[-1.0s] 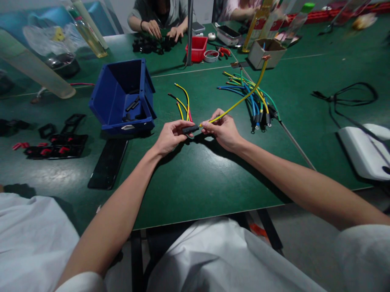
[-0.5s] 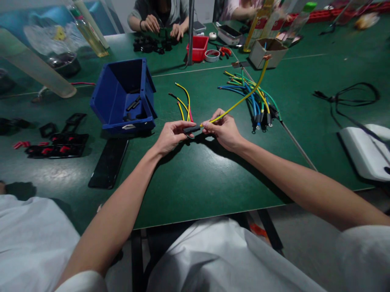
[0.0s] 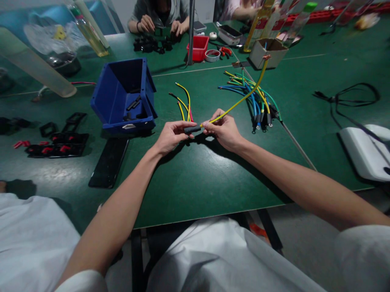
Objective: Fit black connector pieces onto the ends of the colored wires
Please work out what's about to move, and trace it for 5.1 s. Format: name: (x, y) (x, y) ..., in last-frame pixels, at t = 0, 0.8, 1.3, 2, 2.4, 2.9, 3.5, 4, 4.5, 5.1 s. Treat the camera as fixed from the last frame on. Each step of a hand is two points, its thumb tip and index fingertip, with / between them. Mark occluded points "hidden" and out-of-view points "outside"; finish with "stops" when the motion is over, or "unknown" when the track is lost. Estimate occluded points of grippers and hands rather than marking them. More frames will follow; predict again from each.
right hand: (203, 124)/(214, 121) (202, 126)/(213, 123) (202, 127)/(213, 124) (204, 123)/(210, 123) stops

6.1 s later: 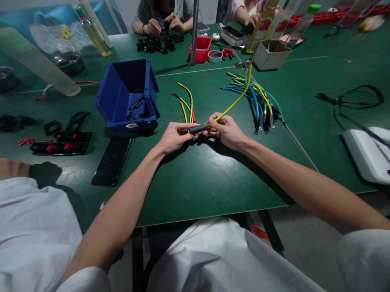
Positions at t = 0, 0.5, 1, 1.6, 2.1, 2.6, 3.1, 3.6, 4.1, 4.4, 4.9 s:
yellow-green wire: (240, 98) (241, 97) (242, 97) (243, 96) (243, 96) (240, 96) (239, 98) (237, 98) (240, 102) (246, 102) (247, 102)
black connector sleeve: (197, 129) (198, 129) (197, 129) (197, 129) (198, 128) (199, 129) (200, 128) (201, 128) (204, 130) (206, 132) (207, 133)
left hand: (200, 137)/(201, 126) (200, 137)/(203, 126) (200, 138)/(203, 127) (201, 138)/(203, 126) (201, 138)/(202, 126) (200, 136)/(203, 127) (196, 133)/(198, 126) (196, 134)/(197, 130) (201, 134)/(202, 134) (204, 137)/(204, 138) (206, 139)/(204, 137)

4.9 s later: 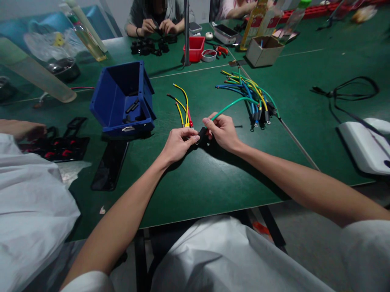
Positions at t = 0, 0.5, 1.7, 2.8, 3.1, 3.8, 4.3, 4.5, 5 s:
yellow-green wire: (239, 100) (239, 100) (233, 104) (235, 105) (238, 103) (230, 95) (217, 95) (217, 94) (219, 93)
right hand: (203, 119)/(206, 126) (202, 121)/(206, 126) (200, 129)/(200, 122) (198, 129)/(202, 125) (199, 129)/(202, 126) (196, 134)/(199, 129) (195, 133)/(198, 129) (195, 133)/(197, 124) (204, 119)/(206, 126)

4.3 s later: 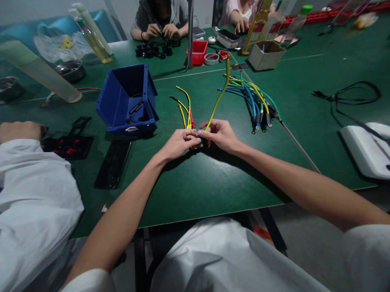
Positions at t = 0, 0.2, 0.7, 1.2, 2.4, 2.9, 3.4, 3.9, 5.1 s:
yellow-green wire: (219, 97) (220, 96) (221, 95) (218, 94) (214, 92) (215, 91) (213, 92) (212, 90) (227, 82)
black connector sleeve: (203, 140) (203, 139) (203, 136) (203, 136) (203, 136) (201, 135) (201, 137) (200, 138) (211, 125)
left hand: (203, 141)/(203, 140) (204, 141)/(202, 140) (203, 140)/(201, 140) (204, 141)/(202, 141) (204, 139)/(201, 138) (203, 137)/(202, 138) (198, 137)/(201, 135) (196, 137)/(199, 136) (178, 125)/(182, 124)
right hand: (198, 133)/(200, 130) (198, 134)/(199, 125) (207, 120)/(208, 127) (205, 120)/(209, 126) (199, 129)/(199, 120) (200, 130)/(200, 114) (199, 129)/(201, 113) (199, 130)/(202, 111) (214, 118)/(215, 104)

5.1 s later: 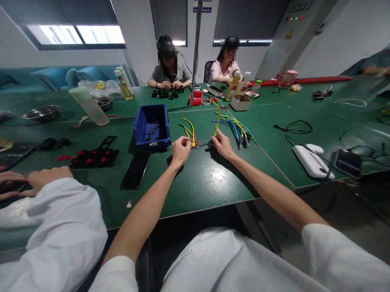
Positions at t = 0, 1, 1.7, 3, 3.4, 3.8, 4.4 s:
left hand: (189, 142)/(191, 142) (164, 136)/(164, 136) (164, 135)/(162, 138) (165, 136)/(164, 134) stops
right hand: (212, 138)/(212, 130) (213, 140)/(214, 129) (215, 138)/(215, 127) (225, 133)/(226, 123) (230, 133)/(229, 125) (232, 131)/(230, 126) (235, 129)/(234, 123)

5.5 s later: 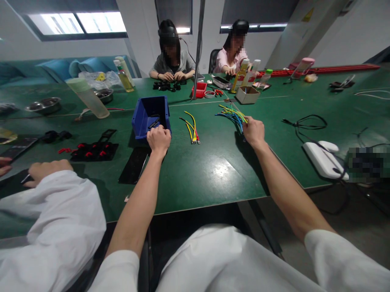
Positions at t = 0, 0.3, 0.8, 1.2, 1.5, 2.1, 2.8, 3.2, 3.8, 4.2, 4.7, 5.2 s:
black connector sleeve: hidden hidden hidden hidden hidden (162, 126) (164, 126) (164, 128) (161, 128) (165, 130) (168, 134) (172, 135)
left hand: (164, 130)/(165, 130) (165, 131)/(165, 130) (165, 131)/(166, 129) (163, 132)/(167, 129) (162, 132)/(167, 128) (161, 127)/(164, 123) (162, 129)/(167, 123) (162, 130)/(168, 124) (160, 130)/(164, 127) (163, 134)/(168, 131) (165, 137)/(170, 134) (169, 139)/(175, 135)
right hand: (244, 123)/(244, 118) (245, 124)/(246, 119) (244, 125)/(247, 120) (245, 125)/(248, 120) (245, 125)/(249, 120) (244, 127)/(248, 121) (244, 127)/(248, 122) (244, 127)/(247, 122) (244, 127)/(247, 123) (245, 127)/(247, 123) (248, 127)/(246, 123) (231, 131)/(230, 126)

